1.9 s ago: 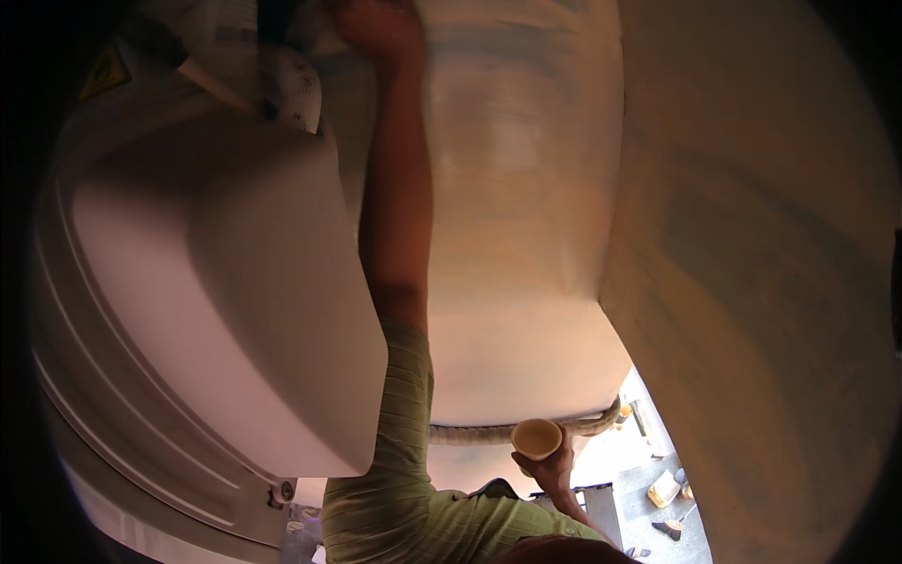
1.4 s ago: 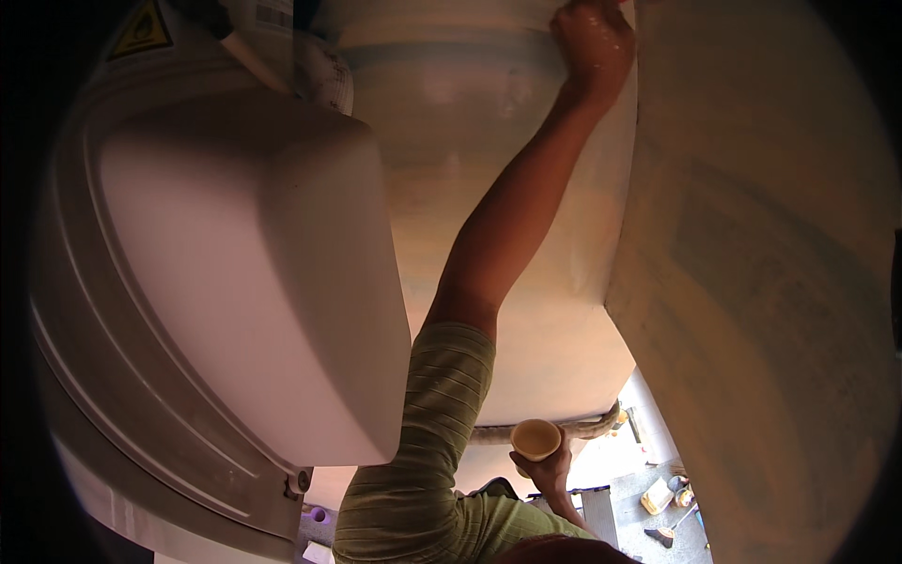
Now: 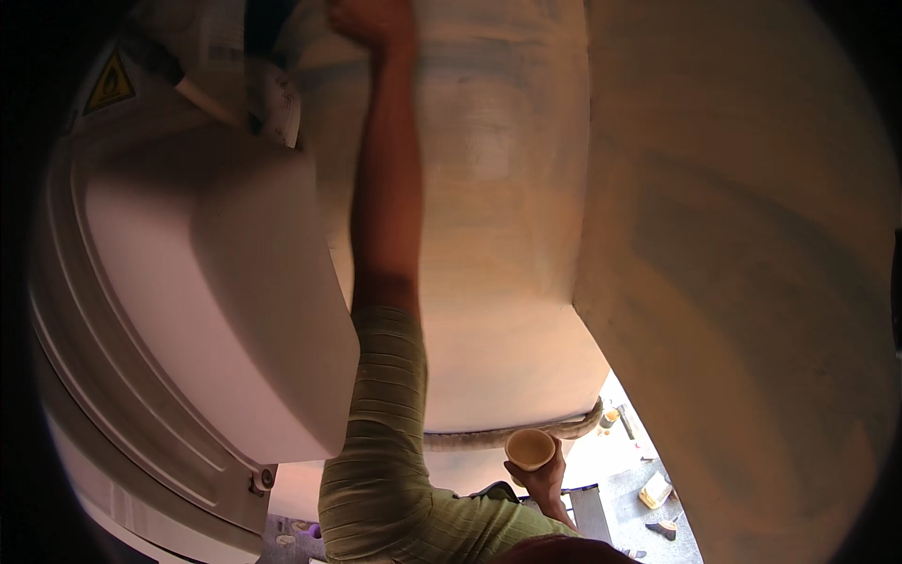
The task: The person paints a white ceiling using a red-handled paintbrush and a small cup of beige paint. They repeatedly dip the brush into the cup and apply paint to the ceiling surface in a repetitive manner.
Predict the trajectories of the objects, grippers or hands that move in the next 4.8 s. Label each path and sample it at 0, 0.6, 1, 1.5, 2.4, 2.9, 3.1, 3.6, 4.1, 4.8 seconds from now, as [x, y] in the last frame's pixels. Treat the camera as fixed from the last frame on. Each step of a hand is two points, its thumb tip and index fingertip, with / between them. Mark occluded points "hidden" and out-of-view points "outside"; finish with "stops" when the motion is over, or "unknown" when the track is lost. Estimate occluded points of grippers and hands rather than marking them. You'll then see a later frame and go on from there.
small paint cup: [530, 450] [531, 454] [532, 451] [533, 460] [534, 455] [545, 457] [554, 455] [552, 463] [545, 473] [559, 476]
left hand: outside outside outside outside outside outside outside outside outside [566, 126]/[600, 106]
right hand: [505, 463]/[538, 436] [508, 467]/[541, 442] [508, 463]/[541, 439] [509, 472]/[543, 449] [512, 465]/[546, 443] [522, 466]/[558, 446] [530, 463]/[567, 447] [528, 473]/[565, 453] [522, 480]/[557, 462] [535, 484]/[570, 467]

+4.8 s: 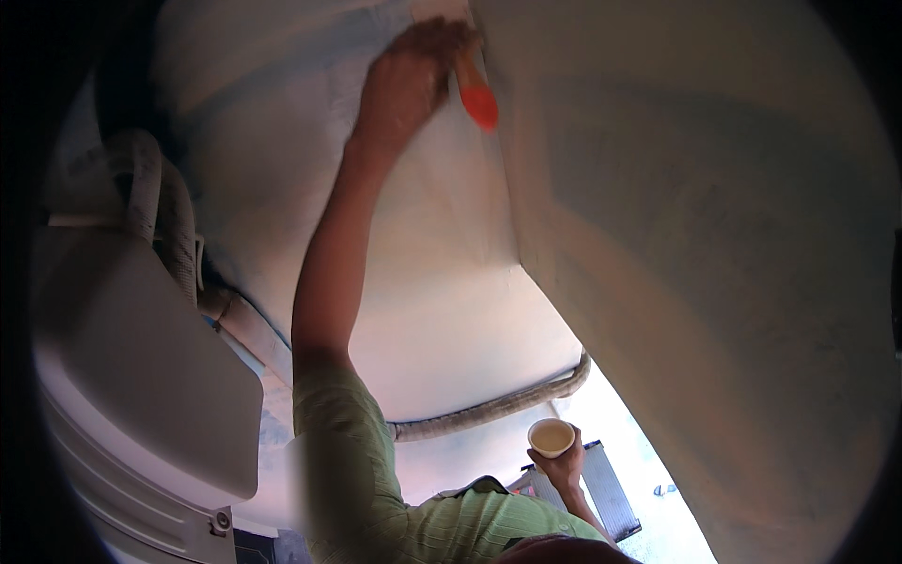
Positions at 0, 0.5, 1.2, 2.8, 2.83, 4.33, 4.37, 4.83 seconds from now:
red-handled paintbrush: [467, 65] [491, 272] hidden [395, 101] [385, 71] [430, 196] [439, 210] [486, 326]
small paint cup: [551, 437] [550, 450] [552, 438] [553, 442] [553, 441] [545, 452] [545, 454] [550, 465]
left hand: [443, 72]/[475, 38] [489, 256]/[508, 232] outside [373, 73]/[388, 40] [367, 40]/[377, 6] [415, 195]/[437, 159] [422, 209]/[444, 174] [476, 323]/[497, 302]
right hand: [528, 451]/[562, 425] [528, 464]/[561, 437] [530, 452]/[564, 428] [531, 456]/[563, 430] [531, 456]/[563, 431] [525, 466]/[556, 439] [525, 466]/[556, 441] [529, 477]/[560, 453]

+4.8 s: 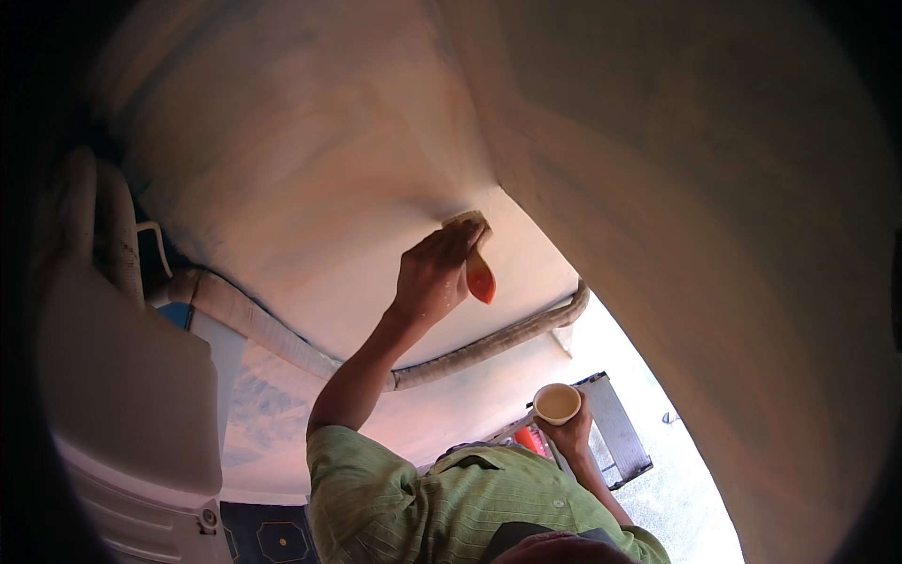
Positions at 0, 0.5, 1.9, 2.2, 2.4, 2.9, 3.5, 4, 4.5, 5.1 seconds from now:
red-handled paintbrush: [474, 257] [435, 168] [468, 165] [468, 143] [442, 81] [446, 60] [428, 43] [463, 176] [516, 194] [485, 193]
left hand: [463, 254]/[483, 229] [429, 183]/[435, 172] [461, 181]/[462, 175] [456, 155]/[470, 140] [431, 99]/[445, 82] [432, 46]/[448, 24] [416, 66]/[431, 42] [449, 149]/[466, 128] [485, 196]/[510, 194] [483, 203]/[494, 192]

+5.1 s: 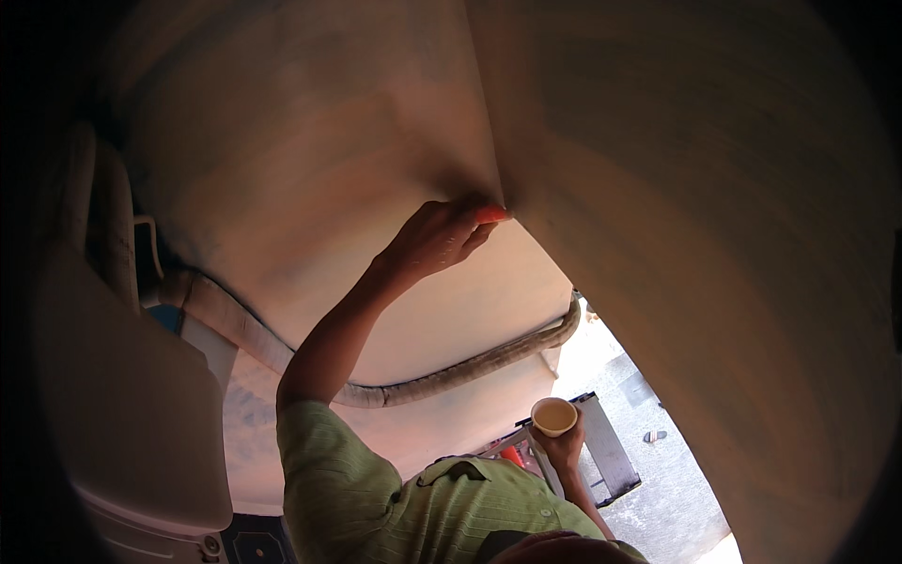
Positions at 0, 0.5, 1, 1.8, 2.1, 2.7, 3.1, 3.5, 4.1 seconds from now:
red-handled paintbrush: [489, 214] hidden hidden hidden hidden [499, 271] outside [399, 32] [439, 97]
small paint cup: [554, 416] [558, 415] [570, 423] [580, 411] [579, 407] [569, 414] [563, 413] [552, 416] [548, 401]
left hand: [486, 224]/[498, 214] [416, 14]/[430, 1] unknown
right hand: [531, 425]/[563, 404] [535, 424]/[567, 403] [546, 429]/[580, 414] [556, 415]/[592, 401] [555, 415]/[594, 398] [546, 421]/[580, 403] [537, 421]/[574, 402] [525, 425]/[564, 406] [526, 413]/[561, 388]

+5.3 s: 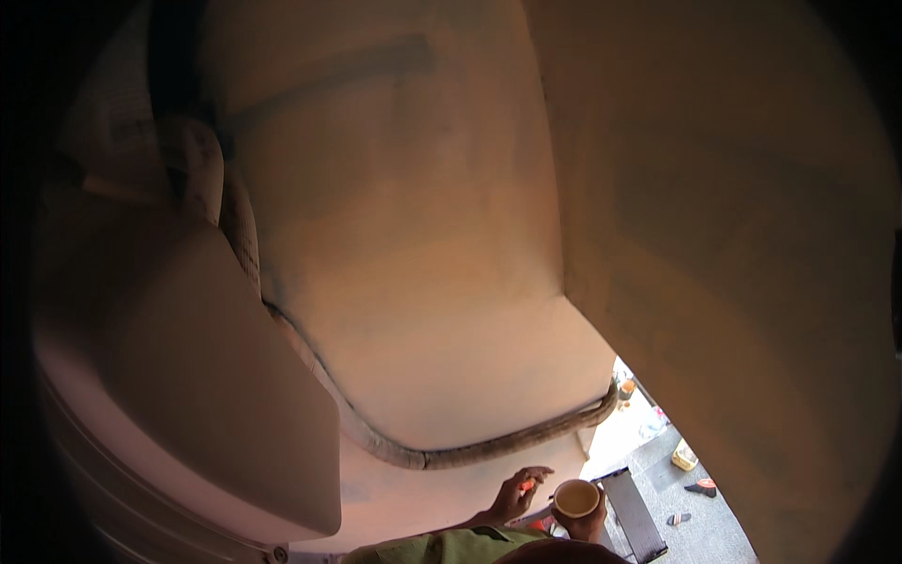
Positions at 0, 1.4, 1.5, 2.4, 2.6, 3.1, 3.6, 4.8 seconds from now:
red-handled paintbrush: [528, 485] [554, 452] [547, 452] [545, 496] [546, 500] [547, 492] [558, 507] [545, 498]
small paint cup: [575, 499] [556, 515] [558, 516] [556, 512] [554, 511] [556, 509] [566, 492] [573, 473]
left hand: [536, 483]/[541, 476] [557, 459]/[566, 454] [553, 456]/[563, 450] [547, 509]/[558, 495] [546, 513]/[553, 501] [546, 508]/[554, 494] [553, 511]/[573, 498] [545, 500]/[571, 490]
right hand: [551, 510]/[583, 488] [535, 531]/[565, 494] [538, 530]/[569, 494] [534, 521]/[562, 490] [533, 520]/[560, 490] [534, 519]/[563, 488] [541, 506]/[576, 474] [543, 487]/[582, 455]

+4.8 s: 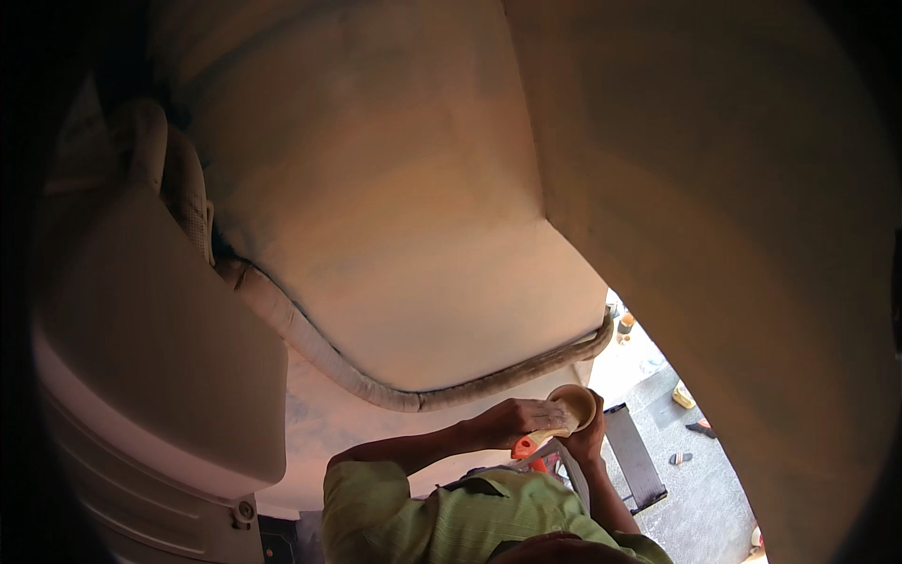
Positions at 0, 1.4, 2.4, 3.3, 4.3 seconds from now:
red-handled paintbrush: [543, 434] [562, 409] [566, 406] [500, 291] [170, 5]
small paint cup: [572, 409] [588, 394] [591, 389] [584, 385] [573, 390]
left hand: [543, 436]/[568, 426] [549, 413]/[577, 403] [558, 413]/[581, 403] [524, 314]/[522, 286] outside
right hand: [543, 423]/[580, 389] [557, 408]/[592, 379] [561, 405]/[598, 371] [556, 403]/[594, 364] [549, 409]/[583, 371]

